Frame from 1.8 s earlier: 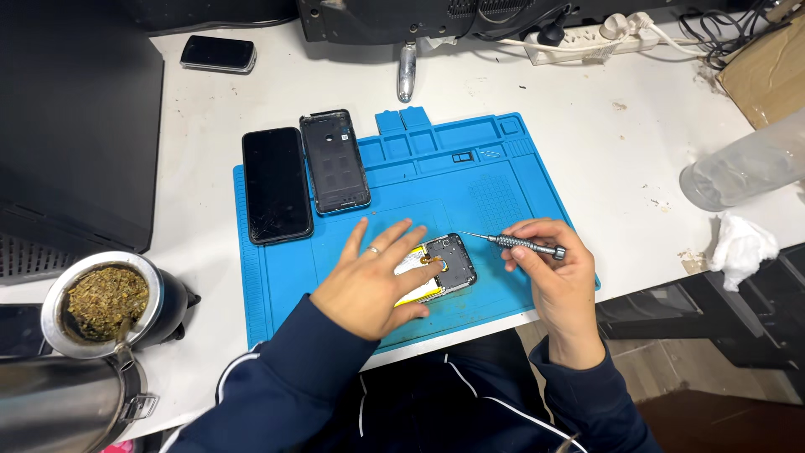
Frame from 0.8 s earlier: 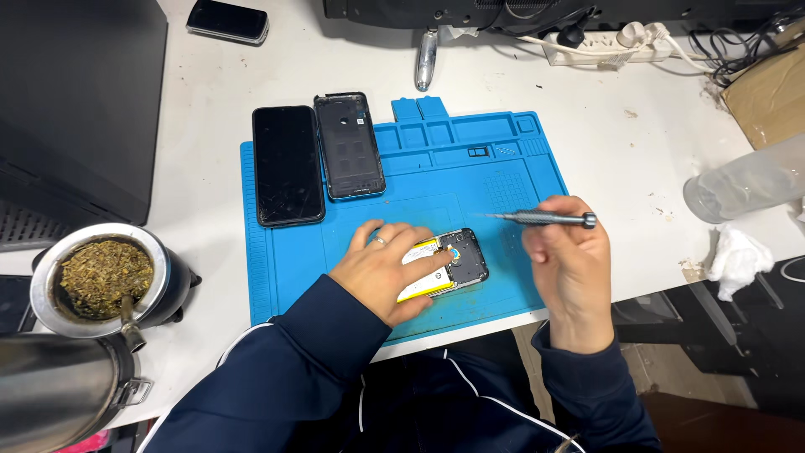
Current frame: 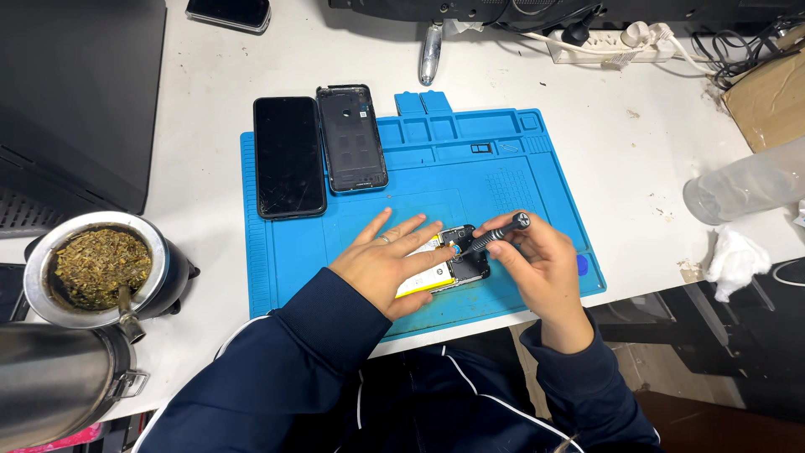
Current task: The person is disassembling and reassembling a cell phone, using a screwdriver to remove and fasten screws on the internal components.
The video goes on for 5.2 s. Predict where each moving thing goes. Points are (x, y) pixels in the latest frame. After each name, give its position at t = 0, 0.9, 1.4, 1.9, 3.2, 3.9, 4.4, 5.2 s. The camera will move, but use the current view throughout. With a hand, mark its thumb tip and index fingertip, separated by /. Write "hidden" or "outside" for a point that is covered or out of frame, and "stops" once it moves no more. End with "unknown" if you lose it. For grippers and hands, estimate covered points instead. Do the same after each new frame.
right hand: (490, 242)/(487, 232) (490, 242)/(484, 233) (466, 245)/(462, 234) (473, 239)/(471, 227) (480, 236)/(477, 226) (472, 242)/(468, 236) (511, 226)/(472, 196) (483, 238)/(474, 229)

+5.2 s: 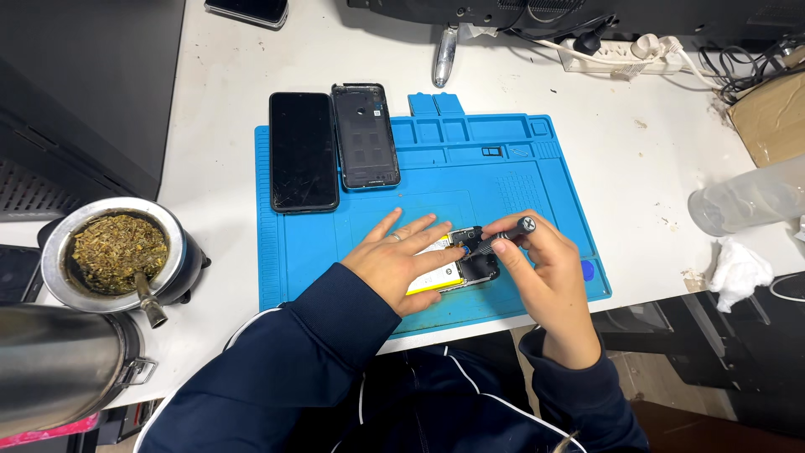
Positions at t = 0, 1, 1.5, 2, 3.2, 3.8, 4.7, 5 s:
right hand: (496, 238)/(487, 229) (520, 234)/(481, 236) (472, 245)/(492, 238) (492, 231)/(490, 220) (502, 241)/(481, 236) (477, 246)/(473, 238) (490, 244)/(478, 239) (479, 246)/(476, 244)

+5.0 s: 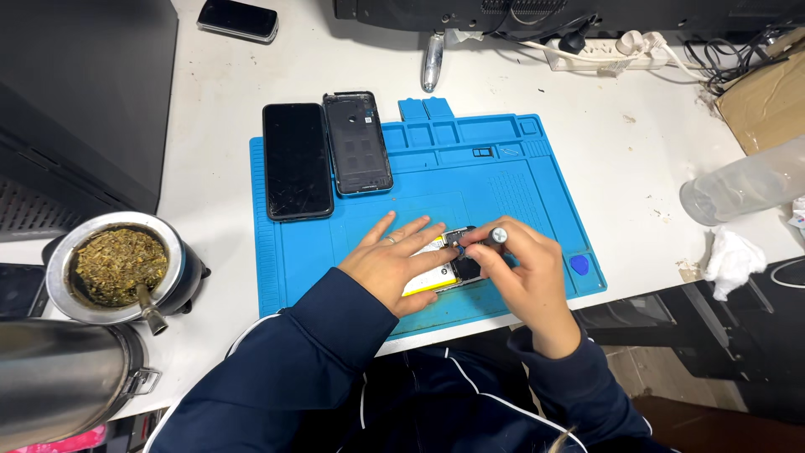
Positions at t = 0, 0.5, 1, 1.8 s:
right hand: (470, 245)/(467, 244) (460, 239)/(466, 234) (485, 248)/(471, 241) (489, 243)/(470, 238)

